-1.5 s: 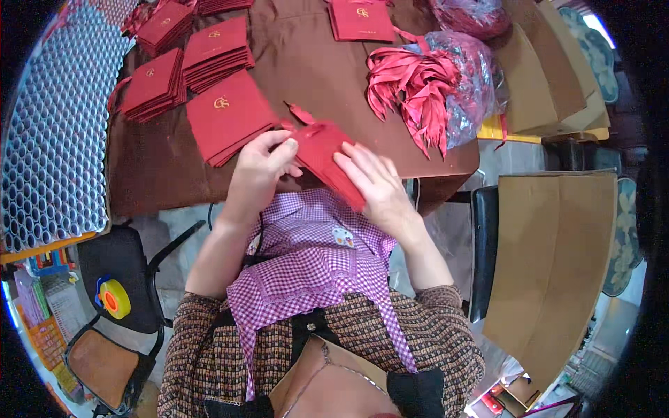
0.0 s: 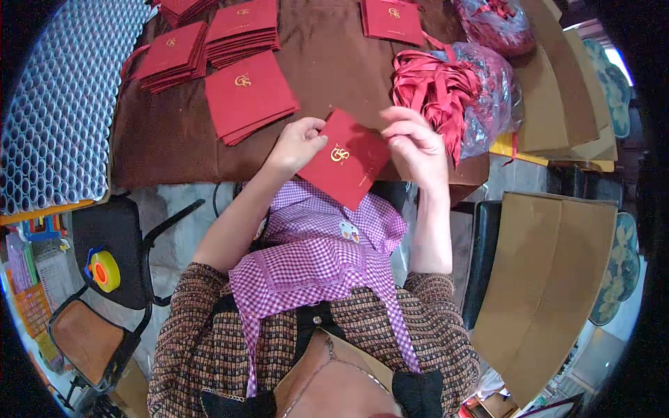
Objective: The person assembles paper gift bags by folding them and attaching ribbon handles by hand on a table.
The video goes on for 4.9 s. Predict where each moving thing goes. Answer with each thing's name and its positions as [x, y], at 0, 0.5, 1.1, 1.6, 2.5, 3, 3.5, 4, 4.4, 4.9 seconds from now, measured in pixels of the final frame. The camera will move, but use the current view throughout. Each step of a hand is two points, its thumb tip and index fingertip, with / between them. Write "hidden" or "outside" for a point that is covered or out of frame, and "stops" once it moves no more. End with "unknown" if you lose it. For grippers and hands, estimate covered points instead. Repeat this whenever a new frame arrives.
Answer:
red paper gift bag with gold logo: [345, 158] [338, 164] [340, 166] [340, 170] [339, 175] [338, 182] [342, 181] [348, 176] stops
red satin ribbon: [410, 113] [408, 142] [409, 144] [408, 143] [356, 155] [361, 167] [336, 140] [344, 138] [357, 148] [358, 150]
left hand: [325, 141]/[322, 128] [329, 141]/[325, 127] [330, 141]/[329, 127] [328, 144]/[328, 127] [327, 154]/[333, 137] [335, 151]/[340, 147] [292, 113]/[296, 111] [324, 164]/[323, 152] [316, 157]/[317, 150] [309, 162]/[313, 150]
right hand: [395, 140]/[389, 131] [349, 134]/[349, 128] [348, 133]/[350, 126] [344, 135]/[349, 128] [360, 137]/[353, 127] [354, 149]/[352, 142] [365, 148]/[362, 141] [368, 144]/[364, 134] [399, 122]/[411, 127] [427, 133]/[422, 121]

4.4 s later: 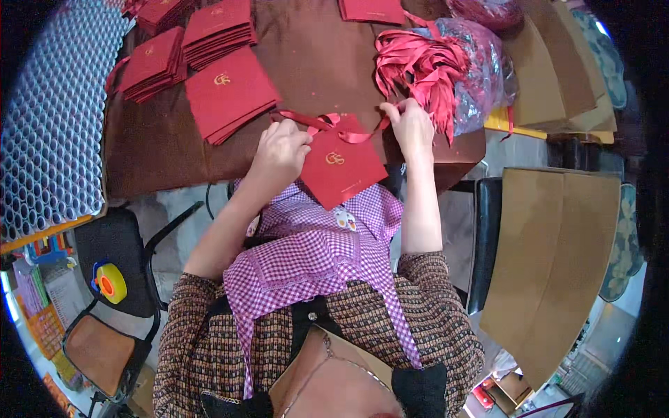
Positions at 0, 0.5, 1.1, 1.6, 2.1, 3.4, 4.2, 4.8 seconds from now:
red paper gift bag with gold logo: [339, 162] [338, 160] [338, 152] [345, 147] [346, 145] [354, 147] [349, 170] [355, 173]
left hand: [305, 148]/[305, 140] [299, 153]/[301, 141] [302, 150]/[306, 140] [307, 148]/[312, 137] [308, 148]/[313, 139] [318, 151]/[323, 145] [335, 165]/[331, 144] [336, 162]/[340, 152]
right hand: [388, 105]/[401, 108] [415, 112]/[409, 100] [325, 165]/[327, 160] [323, 160]/[334, 162] [325, 157]/[335, 160] [324, 163]/[334, 163] [354, 147]/[353, 142] [361, 153]/[360, 149]

